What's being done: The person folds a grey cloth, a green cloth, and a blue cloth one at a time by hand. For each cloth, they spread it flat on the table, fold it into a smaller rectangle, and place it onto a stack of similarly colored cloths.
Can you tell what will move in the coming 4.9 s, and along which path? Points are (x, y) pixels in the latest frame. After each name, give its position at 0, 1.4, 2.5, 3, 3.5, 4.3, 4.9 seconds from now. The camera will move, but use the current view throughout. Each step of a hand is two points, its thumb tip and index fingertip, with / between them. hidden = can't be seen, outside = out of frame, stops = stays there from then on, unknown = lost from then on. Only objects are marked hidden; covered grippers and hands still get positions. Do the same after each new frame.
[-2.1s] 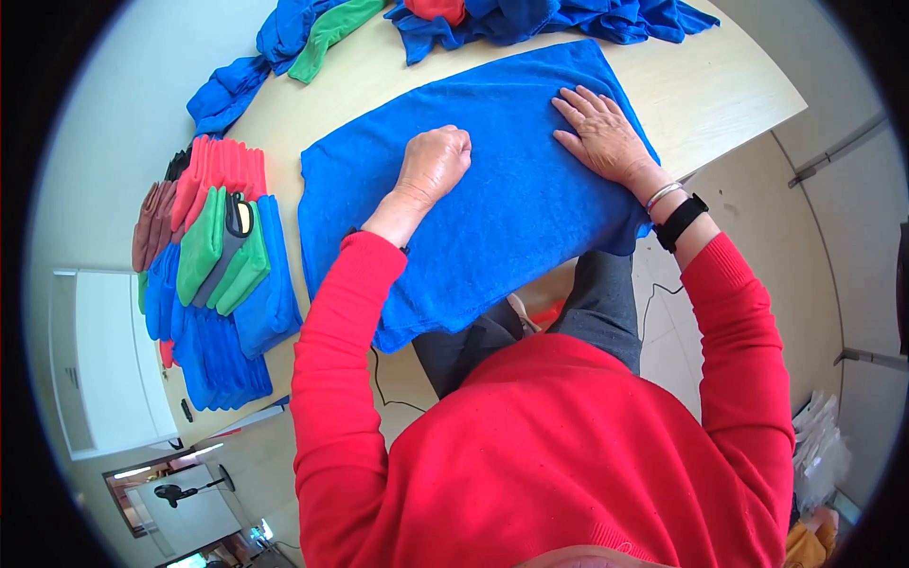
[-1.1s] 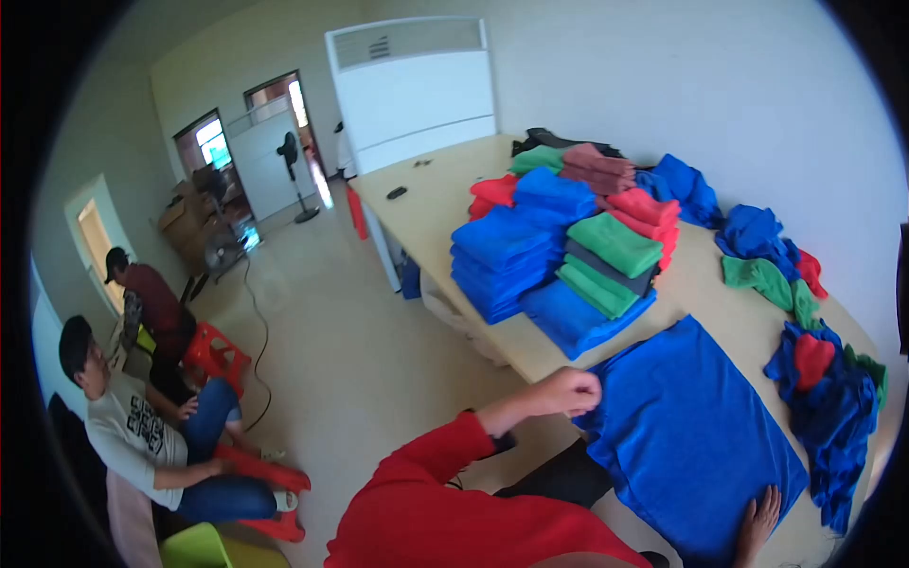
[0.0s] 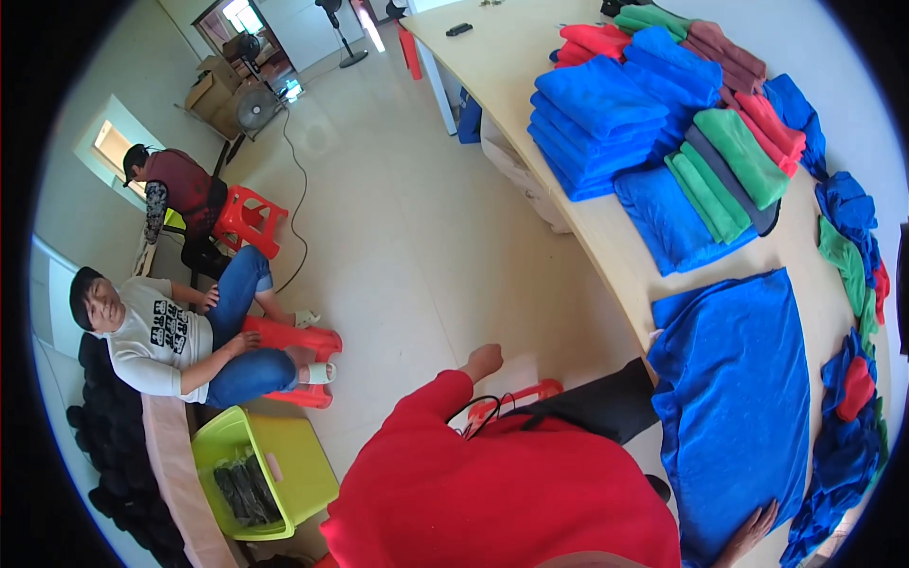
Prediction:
left hand: (501, 355)/(499, 358) (351, 51)/(350, 45) (756, 347)/(755, 345) (751, 325)/(750, 323) (773, 340)/(770, 341) (786, 394)/(785, 392) (789, 390)/(787, 388)

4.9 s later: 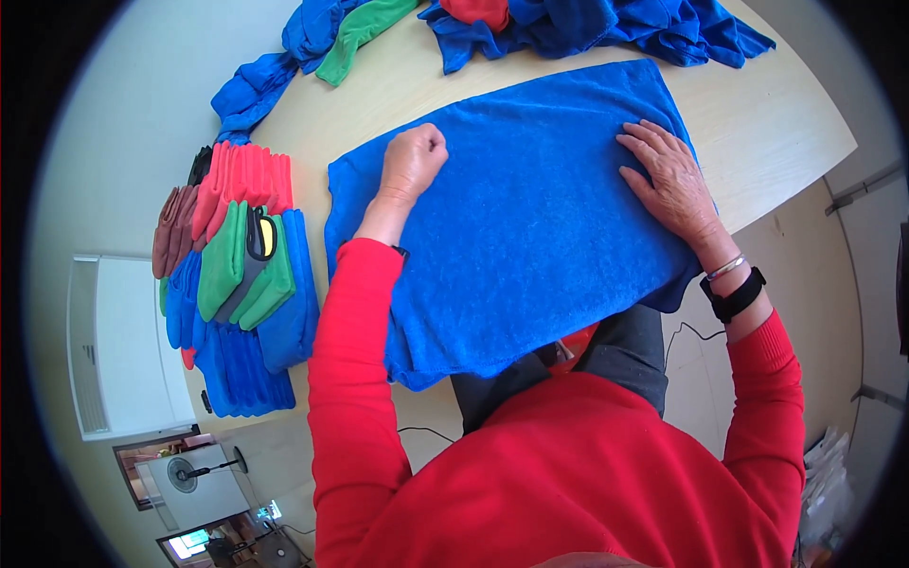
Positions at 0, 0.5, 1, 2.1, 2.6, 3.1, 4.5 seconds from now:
large blue towel: (511, 220) (511, 220) (511, 220) (518, 218) (489, 178) (424, 77) (509, 238)
left hand: (444, 145)/(443, 147) (457, 162)/(455, 163) (479, 194)/(477, 198) (347, 175)/(342, 146) (252, 157)/(253, 130) (222, 234)/(209, 223) (334, 237)/(331, 221)

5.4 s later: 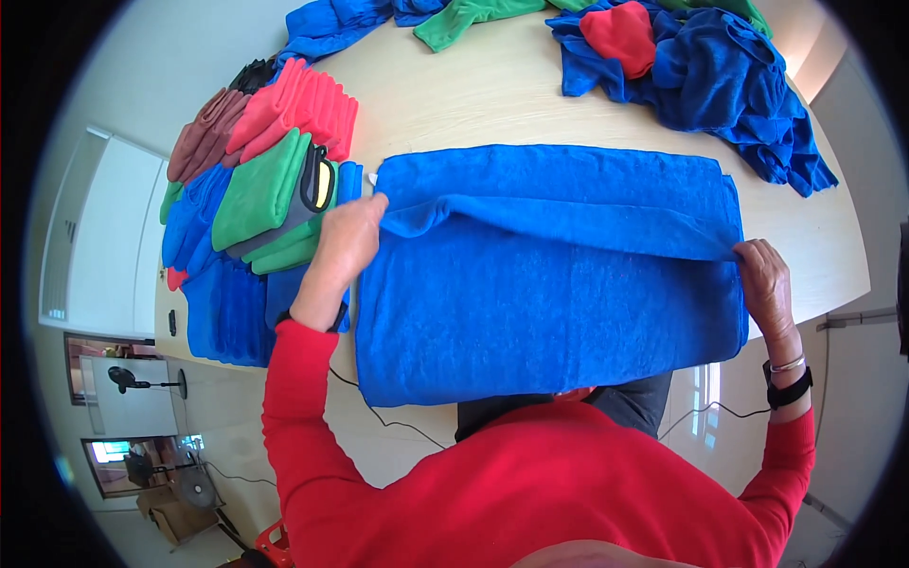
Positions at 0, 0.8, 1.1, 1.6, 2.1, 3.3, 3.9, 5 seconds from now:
large blue towel: (551, 277) (560, 271) (560, 273) (565, 276) (567, 274) (556, 277) (670, 363) (672, 563)
left hand: (373, 217)/(376, 214) (378, 181)/(379, 168) (367, 178)/(366, 166) (309, 278)/(293, 254) (361, 226)/(366, 202) (397, 185)/(395, 164) (138, 123)/(162, 89) (129, 143)/(121, 118)
right hand: (746, 257)/(741, 250) (710, 170)/(705, 162) (711, 168)/(705, 157) (780, 259)/(775, 255) (747, 206)/(744, 200) (742, 199)/(743, 191) unknown

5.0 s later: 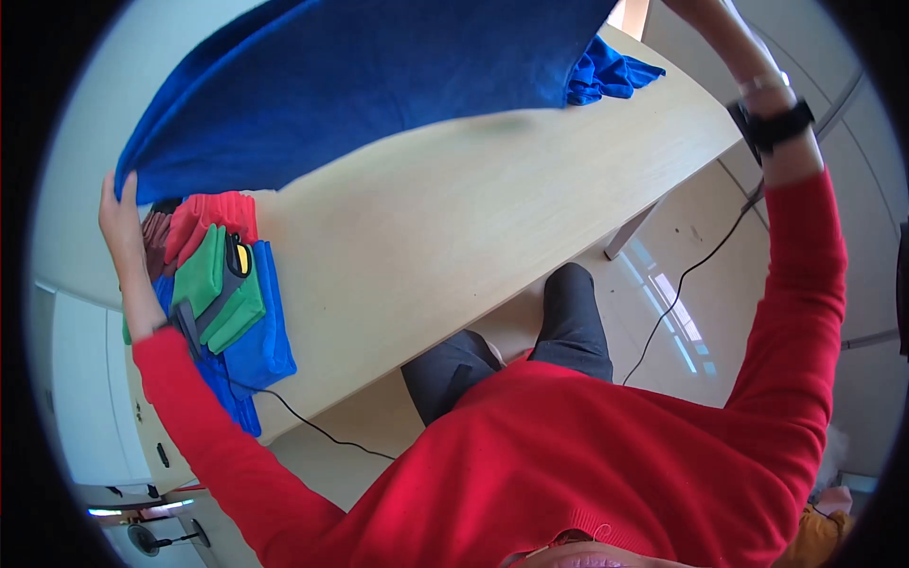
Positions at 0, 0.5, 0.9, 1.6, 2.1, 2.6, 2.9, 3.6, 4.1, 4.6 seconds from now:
large blue towel: (376, 71) (453, 213) (450, 216) (440, 227) (440, 230) (433, 229) (436, 227) (441, 229) (440, 236) (437, 238)
left hand: (119, 182)/(111, 175) (298, 366)/(300, 345) (308, 379)/(310, 361) (336, 226)/(316, 210) unknown
right hand: outside (645, 183)/(640, 181) (627, 187)/(621, 189) (484, 107)/(482, 91) (483, 115)/(480, 105) (474, 107)/(476, 98) (465, 86)/(467, 80) (488, 122)/(483, 103) (482, 111)/(478, 101) (476, 109)/(485, 98)

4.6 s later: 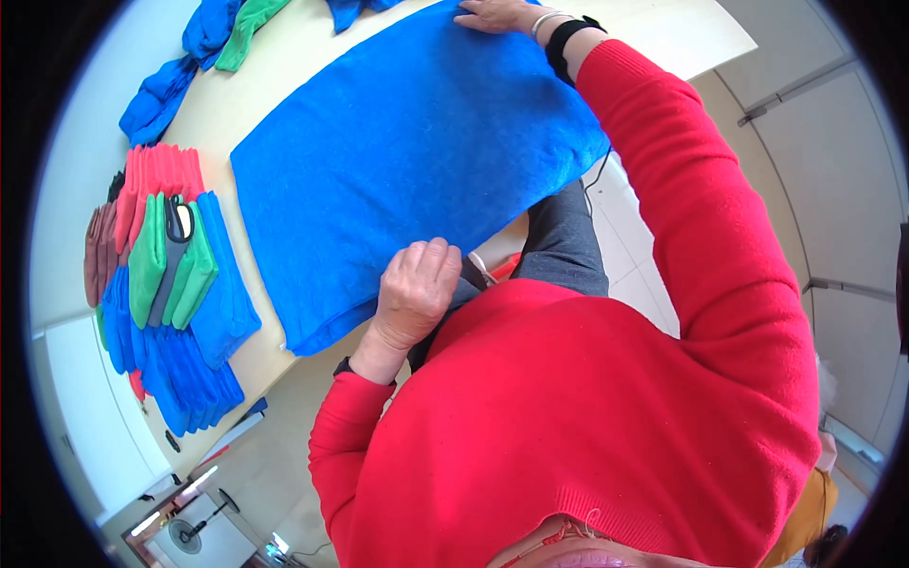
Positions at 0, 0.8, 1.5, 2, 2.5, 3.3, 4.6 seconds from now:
large blue towel: (412, 170) (398, 168) (397, 162) (405, 163) (418, 160) (427, 162) (369, 160)
left hand: (448, 265)/(456, 247) (326, 337)/(321, 325) (317, 351)/(306, 345) (280, 250)/(263, 254) (281, 230)/(281, 222) (298, 313)/(293, 299) (342, 194)/(327, 196)

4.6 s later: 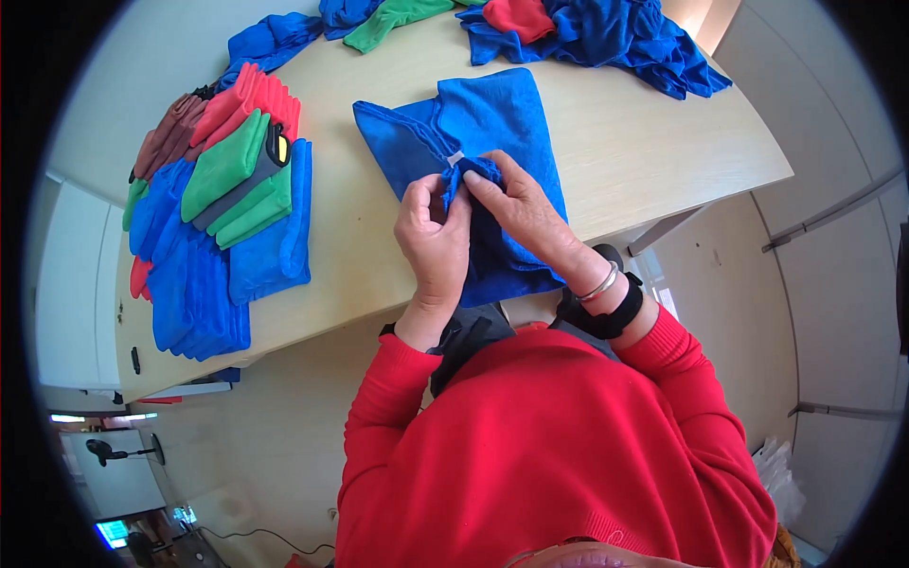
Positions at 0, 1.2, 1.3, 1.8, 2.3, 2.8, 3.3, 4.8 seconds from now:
large blue towel: (476, 177) (484, 203) (484, 203) (472, 203) (469, 222) (501, 27) (474, 133) (477, 166)
left hand: (464, 191)/(451, 187) (442, 125)/(430, 128) (441, 125)/(429, 128) (385, 145)/(369, 153) (376, 162)/(357, 173) outside (256, 56)/(272, 56) (352, 182)/(366, 133)
right hand: (466, 189)/(475, 170) (528, 273)/(518, 244) (527, 274)/(517, 245) (527, 279)/(519, 251) (565, 245)/(555, 215) (732, 35)/(723, 10) (683, 42)/(665, 20) (537, 131)/(527, 119)

